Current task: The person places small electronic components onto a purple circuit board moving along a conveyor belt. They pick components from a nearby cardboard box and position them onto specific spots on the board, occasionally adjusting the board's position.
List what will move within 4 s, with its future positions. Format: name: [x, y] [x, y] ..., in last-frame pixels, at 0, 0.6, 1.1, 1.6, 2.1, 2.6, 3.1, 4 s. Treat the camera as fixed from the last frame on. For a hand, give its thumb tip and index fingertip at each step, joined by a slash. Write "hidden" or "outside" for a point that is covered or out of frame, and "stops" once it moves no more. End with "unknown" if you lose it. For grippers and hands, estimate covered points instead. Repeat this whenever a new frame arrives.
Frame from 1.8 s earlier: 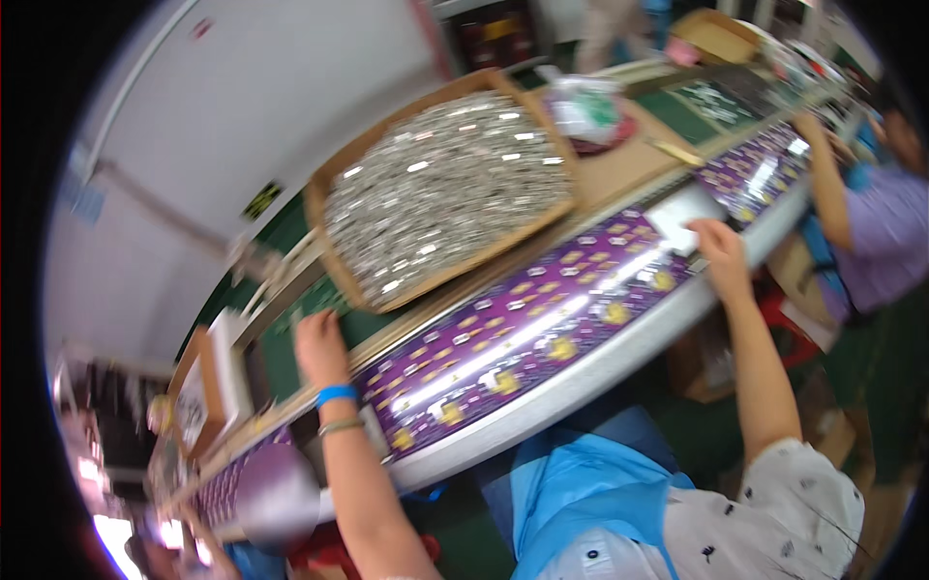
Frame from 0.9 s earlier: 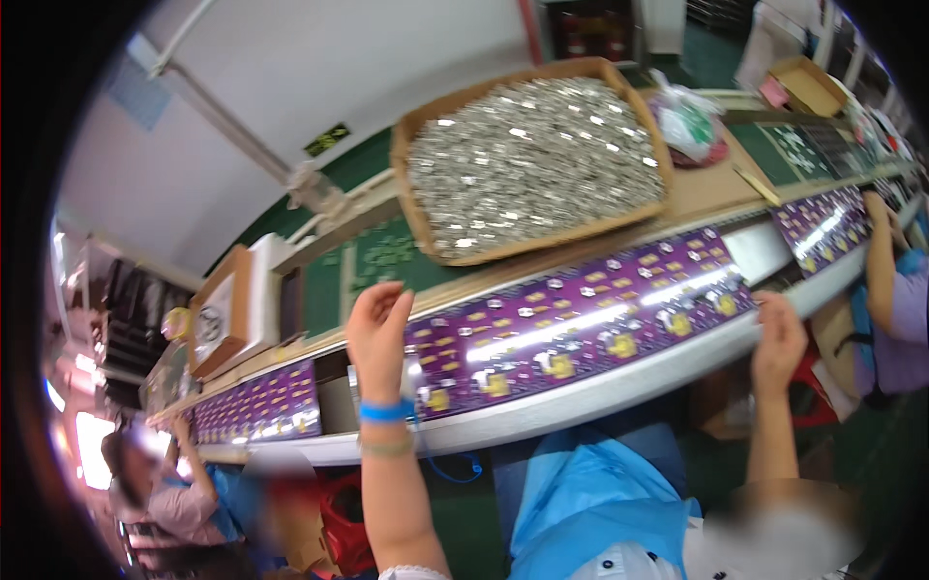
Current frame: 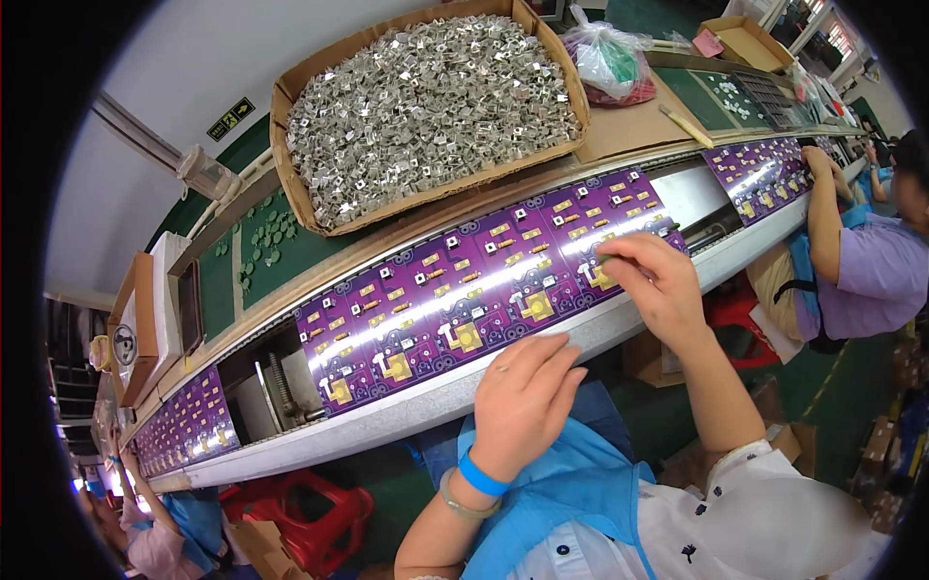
green disc component: [599, 258] [562, 273] [566, 273] [562, 275] [560, 276] [518, 319] stops
green disc component: hidden hidden hidden hidden hidden hidden [267, 260] [564, 391]
left hand: [577, 375]/[573, 348] [593, 359]/[575, 317] [593, 360]/[576, 318] [593, 360]/[578, 319] [593, 359]/[577, 317] [589, 359]/[579, 315] [267, 265]/[263, 257] [538, 390]/[547, 384]
right hand: [609, 266]/[602, 251] [576, 276]/[565, 264] [577, 273]/[569, 262] [570, 275]/[561, 267] [574, 288]/[558, 268] [589, 251]/[579, 239] [572, 325]/[562, 316] [716, 176]/[702, 171]

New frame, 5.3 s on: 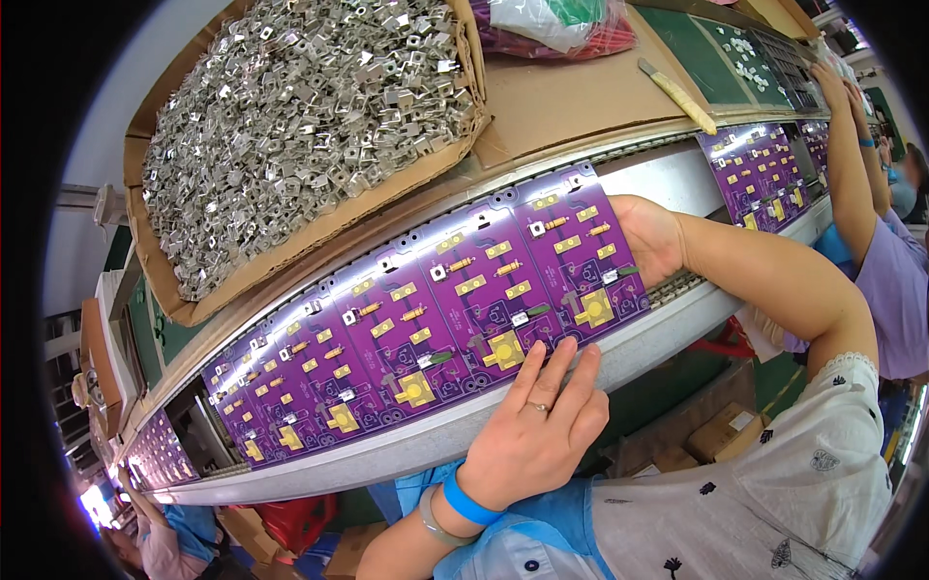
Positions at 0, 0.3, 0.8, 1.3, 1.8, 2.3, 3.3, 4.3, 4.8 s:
purple circuit board panel: [436, 316] [436, 315] [437, 314] [435, 315] [435, 310] [363, 349] stops
left hand: [587, 410]/[583, 403] [588, 409]/[583, 400] [589, 408]/[584, 398] [591, 409]/[588, 398] [586, 404]/[586, 393] [576, 400]/[583, 389] [578, 395]/[583, 386] [589, 398]/[588, 385] [591, 395]/[590, 381]
right hand: [570, 208]/[532, 255] [567, 207]/[531, 258] [561, 207]/[528, 258] [559, 206]/[528, 258] [591, 196]/[564, 254] [619, 197]/[597, 250] [632, 277]/[629, 249] [564, 313]/[556, 301] [561, 306]/[549, 284]

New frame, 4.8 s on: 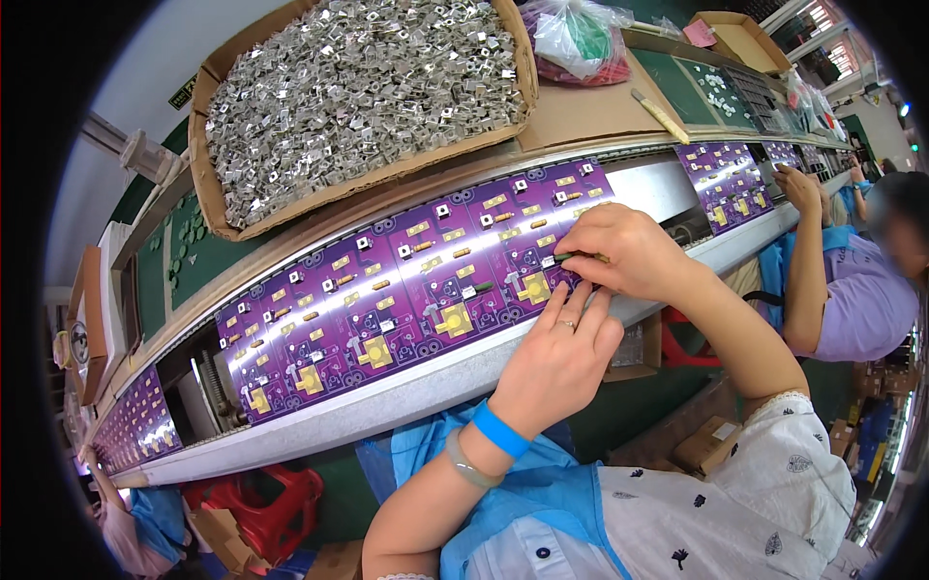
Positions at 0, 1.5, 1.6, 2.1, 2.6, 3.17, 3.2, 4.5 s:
green disc component: hidden [492, 385] [499, 382] hidden hidden [462, 370] [459, 370] [408, 311]
green disc component: [563, 258] hidden hidden hidden [555, 261] [541, 271] [541, 271] hidden
left hand: [601, 339]/[600, 327] [483, 389]/[482, 369] [488, 382]/[489, 366] [485, 378]/[489, 368] [485, 379]/[493, 365] [445, 376]/[451, 363] [442, 377]/[449, 363] [450, 381]/[426, 355]
right hand: [573, 266]/[565, 247] [503, 312]/[497, 292] [502, 287]/[497, 271] [528, 261]/[524, 242] [568, 261]/[564, 247] [495, 371]/[480, 334] [479, 394]/[462, 360] [431, 308]/[423, 298]

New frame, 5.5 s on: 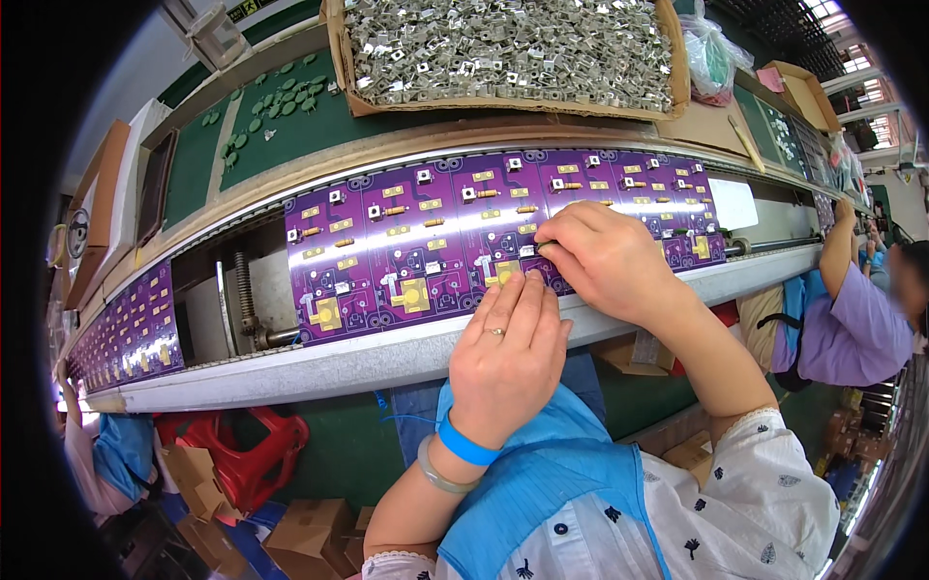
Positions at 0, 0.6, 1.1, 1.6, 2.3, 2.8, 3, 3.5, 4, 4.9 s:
left hand: [558, 321]/[551, 292] [556, 317]/[549, 288] [357, 190]/[348, 166] [297, 115]/[293, 117] [470, 343]/[460, 320] [484, 340]/[464, 306] [486, 337]/[465, 306] [486, 337]/[465, 305] [318, 225]/[309, 197] [301, 109]/[296, 104]
right hand: [552, 251]/[546, 237] [575, 241]/[570, 220] [607, 205]/[602, 191] [569, 212]/[559, 195] [468, 262]/[458, 246] [470, 263]/[462, 251] [465, 261]/[462, 251] [466, 270]/[461, 253] [508, 228]/[508, 215] [524, 249]/[519, 236]

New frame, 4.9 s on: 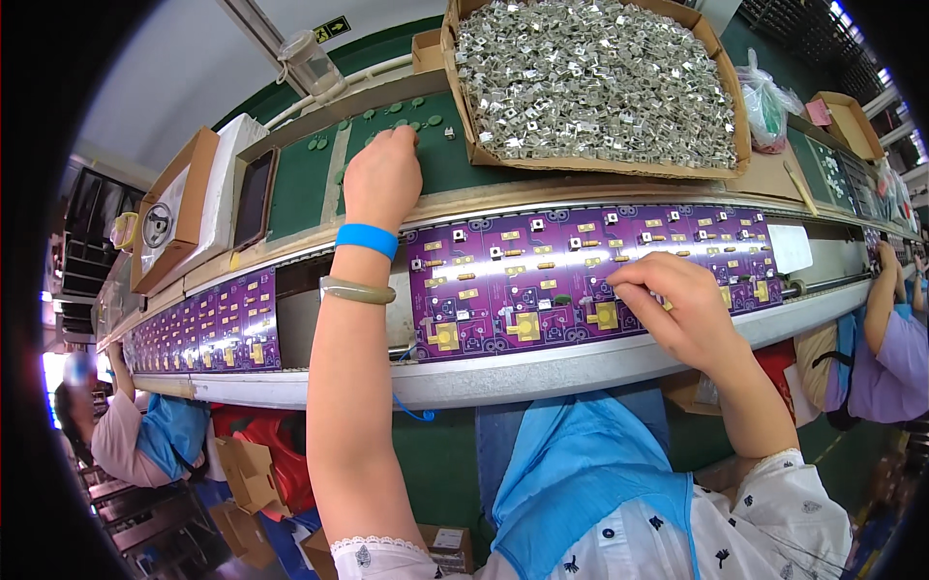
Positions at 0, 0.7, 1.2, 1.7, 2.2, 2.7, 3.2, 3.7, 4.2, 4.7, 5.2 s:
green disc component: [414, 128] [506, 293] [482, 306] [480, 309] [477, 309] stops
left hand: [415, 147]/[409, 142] [513, 354]/[503, 338] [538, 373]/[514, 344] [540, 372]/[518, 341] [539, 370]/[519, 342] [535, 372]/[518, 347] [384, 257]/[433, 288] [409, 252]/[475, 285] [422, 257]/[479, 279] stops
right hand: [622, 293]/[618, 282] [518, 296]/[505, 283] [498, 308]/[490, 299] [501, 311]/[492, 301] [495, 311]/[488, 300] [499, 320]/[489, 306] [499, 415]/[496, 366] [494, 403]/[495, 365] [504, 355]/[490, 319] stops

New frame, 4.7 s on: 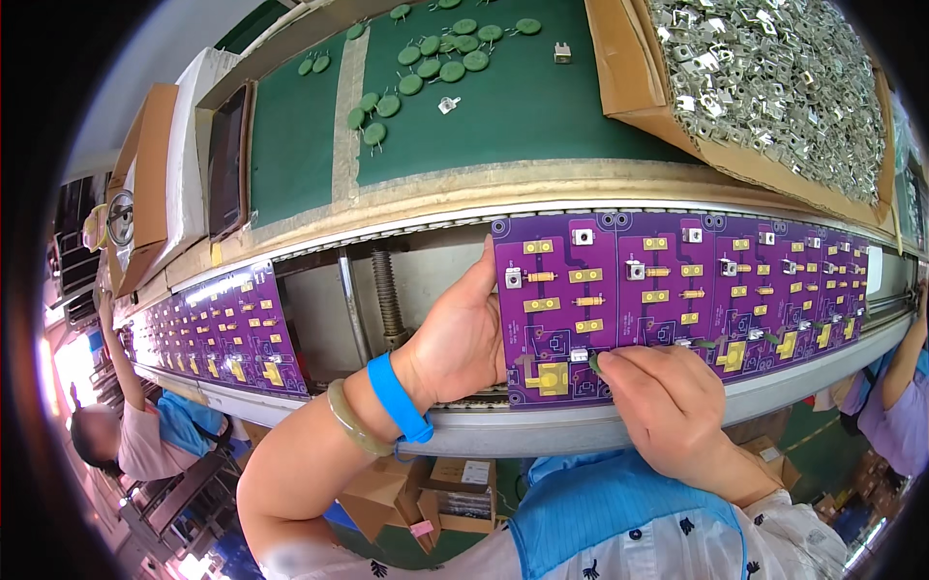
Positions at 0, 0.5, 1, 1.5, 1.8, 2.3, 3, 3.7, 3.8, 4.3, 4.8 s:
purple circuit board panel: [733, 299] [736, 301] [728, 282] [717, 261] [739, 269] [809, 286] [884, 295] [901, 297] stops
left hand: [502, 236]/[578, 260] [496, 231]/[577, 262] [485, 230]/[560, 244] [379, 255]/[433, 267] [400, 272]/[443, 285] [558, 276]/[568, 272] [802, 246]/[782, 279] [868, 252]/[840, 277] [870, 255]/[840, 275] [841, 253]/[801, 272] [823, 281]/[795, 298]
right hand: [616, 390]/[609, 355] [621, 392]/[613, 355] [604, 392]/[597, 352] [894, 368]/[926, 378] [729, 396]/[744, 383] [734, 409]/[750, 396] [740, 432]/[765, 426] [744, 439]/[750, 432] [738, 434]/[764, 426] [724, 421]/[753, 417] [729, 411]/[756, 409]

